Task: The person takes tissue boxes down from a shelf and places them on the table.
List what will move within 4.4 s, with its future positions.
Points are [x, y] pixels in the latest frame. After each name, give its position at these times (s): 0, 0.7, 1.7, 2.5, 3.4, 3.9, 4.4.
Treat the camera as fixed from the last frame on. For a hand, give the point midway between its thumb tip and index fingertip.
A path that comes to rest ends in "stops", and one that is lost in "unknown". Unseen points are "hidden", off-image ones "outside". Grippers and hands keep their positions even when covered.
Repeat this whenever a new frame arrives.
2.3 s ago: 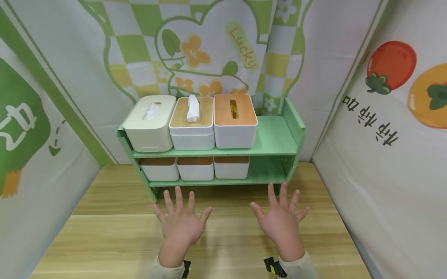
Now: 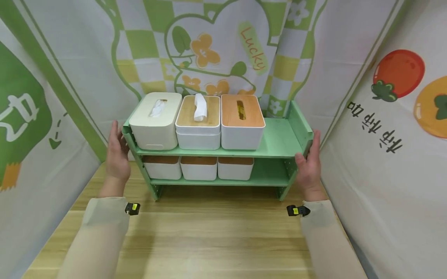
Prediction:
left hand: [112, 129] [121, 121] [124, 116] [120, 116] stops
right hand: [300, 140] [306, 128] [301, 123] [297, 123] stops

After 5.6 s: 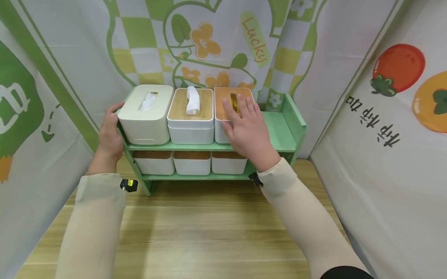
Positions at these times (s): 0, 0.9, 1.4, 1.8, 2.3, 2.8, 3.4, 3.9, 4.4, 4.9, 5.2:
white tissue box with orange wooden lid: [235, 115] [238, 116] [242, 118] [248, 121] [252, 123] [257, 123] [266, 125] [274, 126] [276, 129] stops
right hand: [217, 112] [214, 118] [217, 119] [223, 123] [227, 123] [231, 123] unknown

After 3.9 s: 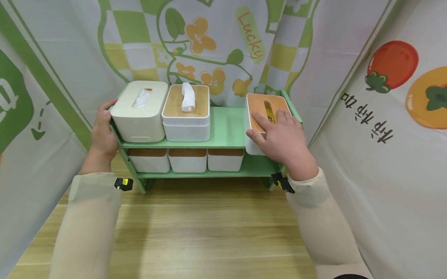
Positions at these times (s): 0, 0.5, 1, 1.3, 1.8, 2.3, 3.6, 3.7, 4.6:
white tissue box with orange wooden lid: [270, 123] [272, 125] [271, 127] [272, 127] [272, 127] [273, 129] [271, 132] stops
right hand: [244, 123] [246, 126] [280, 117] [291, 135] [287, 135] [286, 133] [281, 135] stops

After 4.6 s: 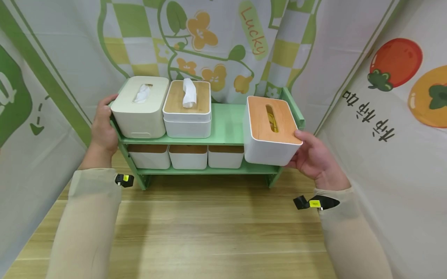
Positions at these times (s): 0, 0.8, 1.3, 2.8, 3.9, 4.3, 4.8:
white tissue box with orange wooden lid: [272, 129] [274, 138] [275, 151] [266, 177] [257, 194] [256, 198] [254, 203]
right hand: [282, 130] [284, 142] [285, 157] [277, 179] [267, 194] [264, 199] [261, 204]

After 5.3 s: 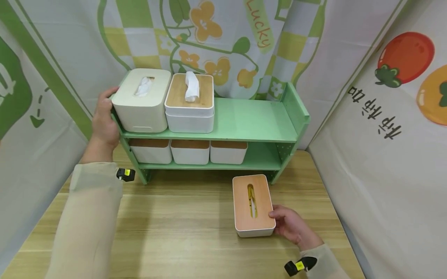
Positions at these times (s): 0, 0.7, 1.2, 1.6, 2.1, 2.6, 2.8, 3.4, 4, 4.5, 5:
white tissue box with orange wooden lid: [253, 205] [256, 206] [256, 205] [256, 205] [261, 207] [264, 207] [271, 208] [279, 207] [292, 207] [306, 205] [312, 200]
right hand: [261, 207] [263, 208] [260, 201] [240, 210] [245, 213] [244, 217] [251, 217] [258, 216] [273, 214] [287, 211] [295, 205]

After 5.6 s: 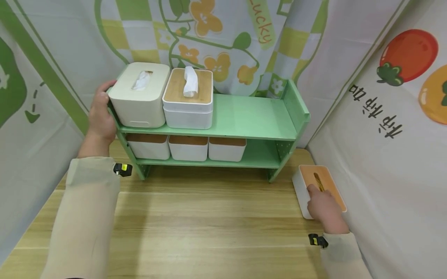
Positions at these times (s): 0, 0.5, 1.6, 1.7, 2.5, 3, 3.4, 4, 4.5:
white tissue box with orange wooden lid: [318, 191] [321, 188] [330, 194] stops
right hand: [301, 194] [306, 191] [315, 195] [315, 196] [315, 197] [315, 196] [305, 188] [259, 163] [230, 140]

